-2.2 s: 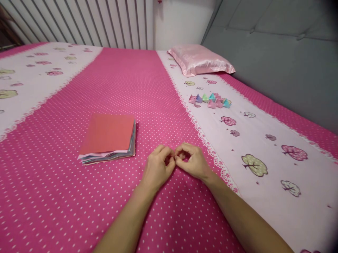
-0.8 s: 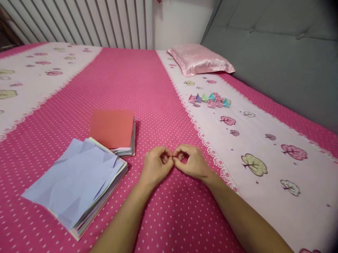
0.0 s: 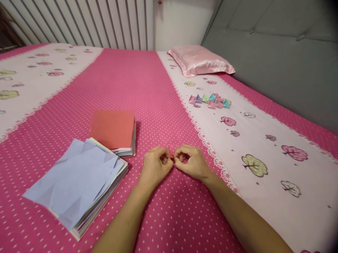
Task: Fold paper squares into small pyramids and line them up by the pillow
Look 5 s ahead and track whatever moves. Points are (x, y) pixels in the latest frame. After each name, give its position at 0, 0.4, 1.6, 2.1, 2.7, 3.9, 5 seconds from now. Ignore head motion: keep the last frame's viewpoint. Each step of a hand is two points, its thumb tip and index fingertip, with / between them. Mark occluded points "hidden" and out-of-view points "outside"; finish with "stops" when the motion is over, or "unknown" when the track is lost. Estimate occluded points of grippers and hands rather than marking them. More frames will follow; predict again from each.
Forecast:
left hand: (166, 161)/(170, 162) (167, 160)/(169, 161) (173, 159)/(171, 158) (163, 159)/(168, 158) (168, 160)/(173, 159) stops
right hand: (177, 159)/(175, 161) (179, 159)/(176, 160) (177, 159)/(176, 160) (178, 159)/(177, 160) (183, 158)/(182, 162) (179, 161)/(177, 163) (180, 160)/(181, 165)

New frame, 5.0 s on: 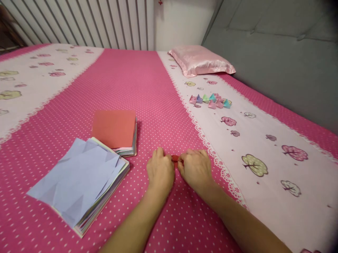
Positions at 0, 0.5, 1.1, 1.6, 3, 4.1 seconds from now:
red folded paper pyramid: (175, 159) (175, 159) (174, 158) (177, 159) (205, 104) (202, 107)
left hand: (171, 160)/(170, 163) (172, 160)/(169, 162) (168, 158)/(167, 162) (162, 153)/(164, 143) (159, 151)/(161, 147) (159, 153)/(165, 150)
right hand: (180, 159)/(182, 164) (182, 160)/(182, 163) (180, 158)/(180, 163) (182, 168)/(180, 152) (213, 107)/(209, 106) (217, 106)/(217, 100)

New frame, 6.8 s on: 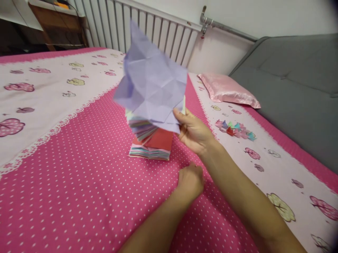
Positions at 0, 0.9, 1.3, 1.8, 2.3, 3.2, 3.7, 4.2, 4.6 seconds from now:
stack of paper squares with lavender top: (153, 98) (154, 137) (154, 136) (156, 136) (154, 139) (157, 135) stops
lavender paper square: (152, 81) (153, 130) (154, 129) (156, 130) (155, 133) (200, 148) (195, 226) (196, 215) (194, 232)
left hand: (204, 178)/(201, 174) (202, 179)/(199, 172) (194, 180)/(192, 180) (140, 124)/(146, 130) (142, 130)/(137, 126) (135, 111)/(128, 107) outside outside/(192, 252) outside
right hand: (171, 109)/(169, 103) (166, 139)/(167, 142) (172, 129)/(173, 129) unknown

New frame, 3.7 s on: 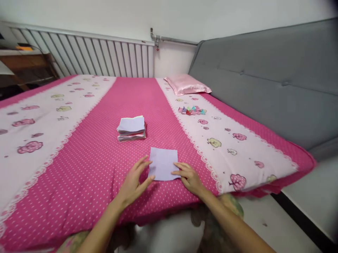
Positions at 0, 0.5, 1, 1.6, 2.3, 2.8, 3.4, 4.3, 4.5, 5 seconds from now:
lavender paper square: (163, 164) (164, 159) (165, 168) (166, 167) (168, 169) (167, 169) (165, 169) (165, 166) stops
left hand: (152, 174)/(152, 161) (154, 180)/(155, 165) (158, 184)/(164, 173) (168, 190)/(165, 170) (166, 168)/(162, 158) (166, 173)/(160, 160) (148, 174)/(153, 169) (154, 173)/(151, 178) (153, 173)/(150, 179) (161, 179)/(167, 170)
right hand: (182, 174)/(172, 173) (182, 172)/(172, 170) (183, 182)/(172, 178) (153, 175)/(154, 160) (172, 167)/(175, 155) (173, 167)/(175, 156) (184, 169)/(178, 164) (177, 167)/(180, 171) (178, 167)/(181, 171) (169, 173)/(163, 163)

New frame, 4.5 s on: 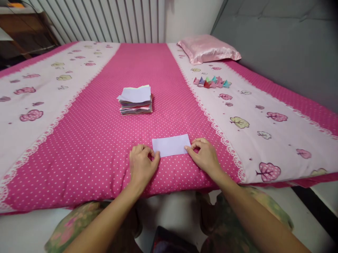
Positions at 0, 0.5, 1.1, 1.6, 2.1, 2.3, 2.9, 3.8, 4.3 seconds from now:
lavender paper square: (171, 145) (170, 145) (170, 146) (170, 147) (170, 144) (170, 144) (173, 148) (169, 158) (173, 150)
left hand: (157, 152)/(153, 158) (166, 159)/(173, 149) (171, 165)/(169, 146) (172, 166)/(160, 142) (162, 156)/(150, 140) (160, 153)/(151, 141) (160, 150)/(165, 151) (167, 158)/(170, 151) (165, 157)/(173, 156)
right hand: (187, 146)/(191, 152) (175, 152)/(168, 141) (165, 161)/(168, 141) (173, 158)/(180, 139) (185, 151)/(182, 139) (190, 149)/(183, 140) (180, 161)/(179, 162) (178, 159)/(175, 157) (177, 156)/(179, 159)

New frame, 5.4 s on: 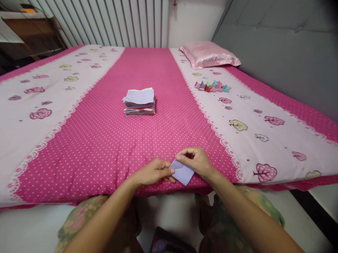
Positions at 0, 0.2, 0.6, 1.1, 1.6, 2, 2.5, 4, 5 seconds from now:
lavender paper square: (182, 171) (182, 169) (182, 168) (178, 158) (175, 155) (177, 155) (173, 148) (171, 149) (165, 147)
left hand: (178, 172)/(180, 180) (179, 170)/(180, 179) (179, 171)/(179, 179) (179, 160)/(179, 168) (177, 158)/(179, 164) (179, 162)/(179, 167) (175, 159)/(175, 161) (171, 156)/(175, 158) (159, 150)/(146, 135)
right hand: (176, 157)/(177, 159) (177, 154)/(179, 157) (178, 152)/(179, 158) (177, 152)/(175, 150) (181, 148)/(184, 157) (183, 146)/(184, 154) (177, 156)/(179, 150) (177, 155)/(179, 147) (183, 155)/(173, 155)

